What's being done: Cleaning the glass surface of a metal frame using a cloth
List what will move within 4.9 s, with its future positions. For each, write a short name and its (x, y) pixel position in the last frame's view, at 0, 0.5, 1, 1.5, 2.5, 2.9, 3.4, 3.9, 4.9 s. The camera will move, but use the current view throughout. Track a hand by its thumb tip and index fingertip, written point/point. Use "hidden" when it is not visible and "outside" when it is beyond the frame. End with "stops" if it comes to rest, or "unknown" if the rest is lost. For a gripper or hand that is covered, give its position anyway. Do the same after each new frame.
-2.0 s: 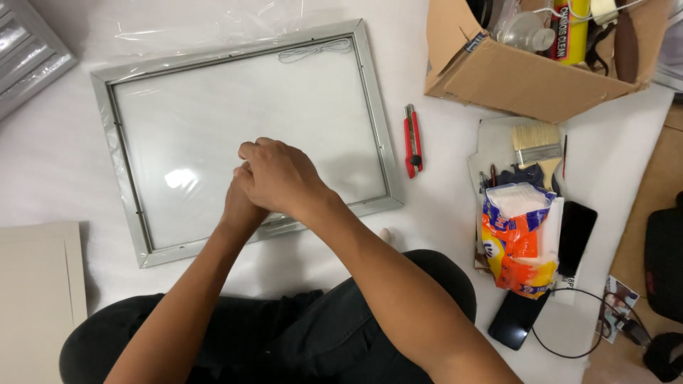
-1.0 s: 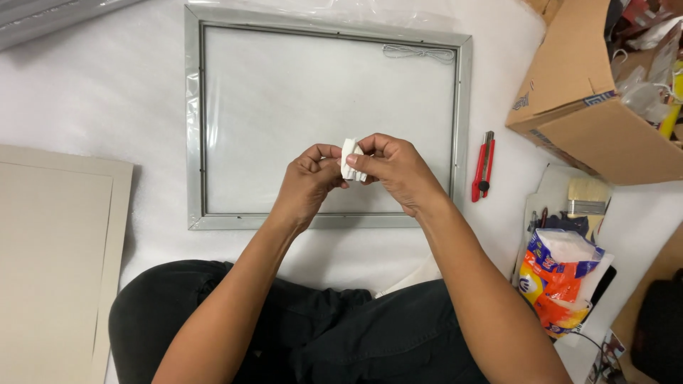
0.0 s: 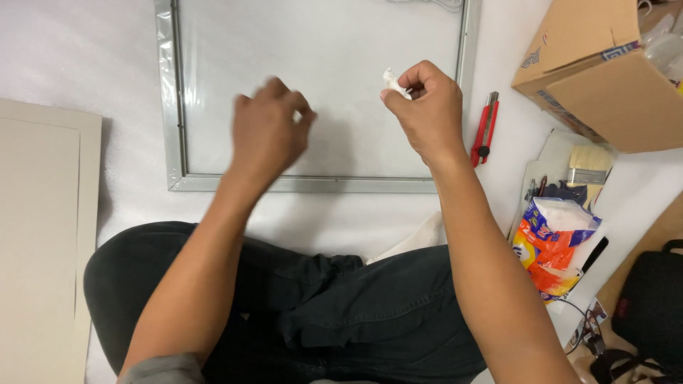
small white cleaning cloth: (395, 84) (347, 122) (342, 45) (345, 15) outside (316, 71) (298, 122) outside (328, 92)
left hand: (304, 112)/(298, 115) outside outside outside outside outside outside outside (313, 95)/(321, 83)
right hand: (388, 96)/(399, 93) (358, 137)/(352, 127) (352, 57)/(346, 58) (357, 20)/(353, 25) outside (325, 73)/(320, 72) (311, 128)/(305, 128) outside (347, 87)/(346, 84)

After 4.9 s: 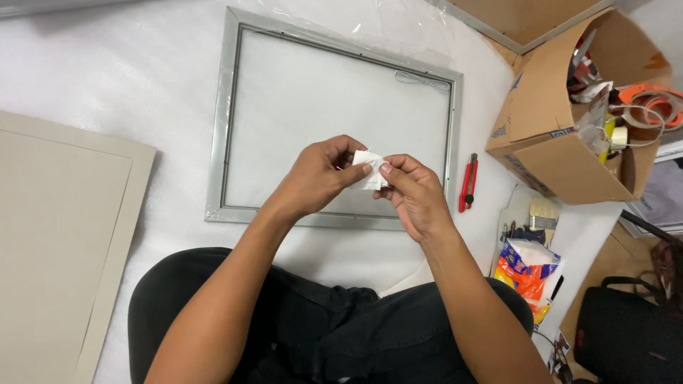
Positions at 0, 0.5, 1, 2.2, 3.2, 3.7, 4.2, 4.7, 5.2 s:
small white cleaning cloth: (370, 170) (366, 169) (366, 158) (372, 158) (369, 172) (355, 174) (307, 178) (324, 49) (294, 175)
left hand: (365, 172)/(367, 163) (361, 166)/(356, 150) (358, 168)/(356, 156) (355, 159)/(361, 151) (358, 168)/(354, 152) (212, 98)/(188, 76) (86, 54)/(154, 80) (69, 43)/(168, 53) (162, 78)/(153, 80)
right hand: (384, 166)/(380, 164) (386, 164)/(384, 156) (365, 164)/(372, 146) (371, 165)/(372, 156) (366, 180)/(375, 168) (361, 184)/(360, 178) (316, 182)/(312, 182) (331, 56)/(327, 51) (301, 181)/(298, 181)

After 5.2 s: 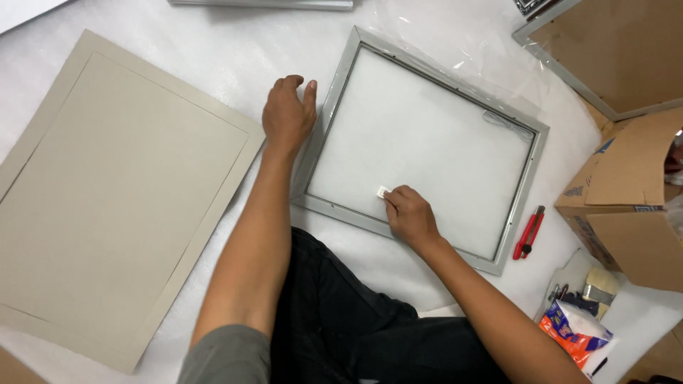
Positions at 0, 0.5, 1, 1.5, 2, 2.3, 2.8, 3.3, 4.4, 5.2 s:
small white cleaning cloth: (383, 193) (421, 139) (412, 132) (370, 205) (399, 118) (406, 94) (349, 212) (389, 126) (327, 186) (324, 216)
left hand: (311, 84)/(300, 84) (320, 108)/(309, 80) (336, 120)/(311, 82) (343, 130)/(310, 79) (344, 127)/(312, 78) (342, 127)/(310, 80) (328, 99)/(297, 75) (321, 103)/(304, 97) (326, 111)/(309, 101) (332, 119)/(312, 105)
right hand: (388, 201)/(385, 200) (429, 147)/(424, 144) (419, 141)/(414, 146) (374, 213)/(372, 211) (411, 127)/(404, 124) (413, 103)/(408, 99) (355, 222)/(350, 217) (397, 135)/(392, 129) (334, 194)/(328, 190) (332, 218)/(324, 219)

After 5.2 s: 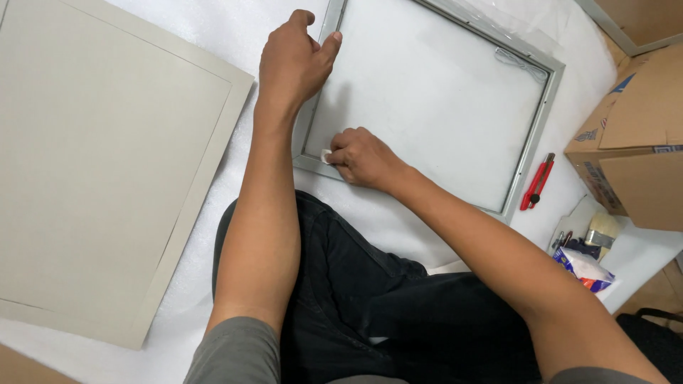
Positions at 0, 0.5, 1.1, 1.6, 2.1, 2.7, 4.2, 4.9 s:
small white cleaning cloth: (327, 157) (343, 167) (398, 172) (490, 204) (422, 165) (463, 144) hidden hidden
left hand: (333, 36)/(306, 18) (350, 53)/(326, 32) (371, 66)/(348, 43) (368, 66)/(344, 44) (352, 42)/(327, 16) (356, 58)/(329, 36) (331, 47)/(313, 36) (327, 48)/(313, 39)
right hand: (335, 158)/(326, 160) (351, 168)/(344, 170) (409, 180)/(405, 176) (492, 214)/(493, 216) (427, 176)/(423, 175) (463, 156)/(458, 159) (472, 119)/(472, 120) (491, 114)/(491, 113)

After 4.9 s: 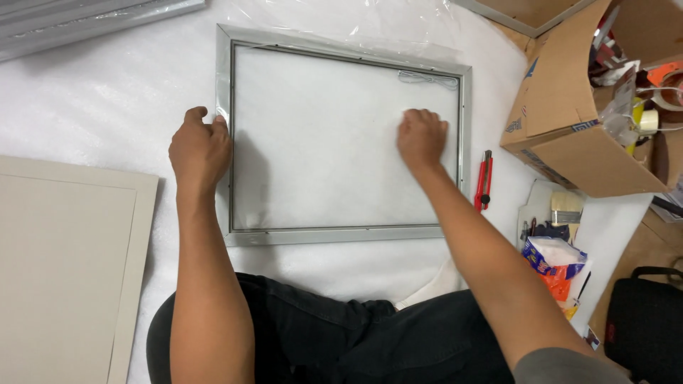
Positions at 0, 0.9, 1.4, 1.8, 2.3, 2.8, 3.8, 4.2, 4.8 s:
small white cleaning cloth: hidden (245, 71) (442, 79) (434, 75) (230, 37) (236, 68) (253, 146) (259, 176) (240, 221)
left hand: (216, 121)/(204, 114) (220, 114)/(208, 113) (227, 120)/(214, 116) (238, 118)/(224, 113) (225, 116)/(209, 112) (219, 116)/(204, 112) (197, 102)/(198, 114) (218, 107)/(201, 110) (220, 110)/(204, 111)
right hand: (405, 120)/(405, 120) (252, 82)/(248, 80) (440, 87)/(438, 86) (434, 82)/(434, 82) (243, 43)/(229, 29) (248, 64)/(232, 58) (254, 166)/(236, 160) (262, 180)/(255, 174) (250, 221)/(242, 225)

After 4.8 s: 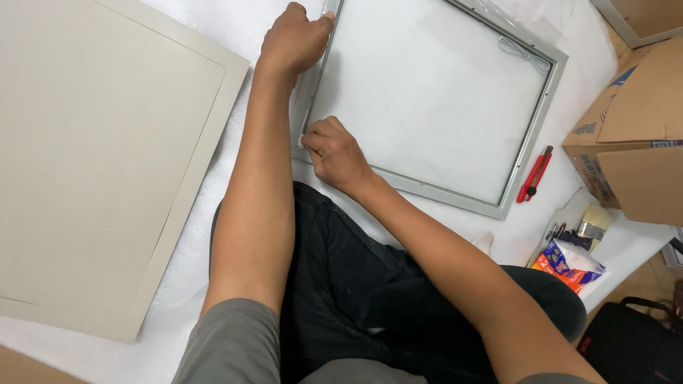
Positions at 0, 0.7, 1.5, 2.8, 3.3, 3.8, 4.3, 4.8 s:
small white cleaning cloth: (303, 140) (332, 159) (391, 181) (381, 160) (411, 172) (436, 179) (477, 199) hidden
left hand: (325, 18)/(304, 16) (330, 37)/(298, 20) (334, 44)/(307, 16) (375, 160)/(370, 157) (410, 168)/(406, 167) (431, 174)/(432, 178) (474, 190)/(467, 194) (481, 189)/(480, 191)
right hand: (312, 144)/(303, 145) (344, 153)/(338, 158) (403, 175)/(395, 182) (513, 135)/(513, 124) (599, 133)/(591, 124) (667, 141)/(656, 130) unknown

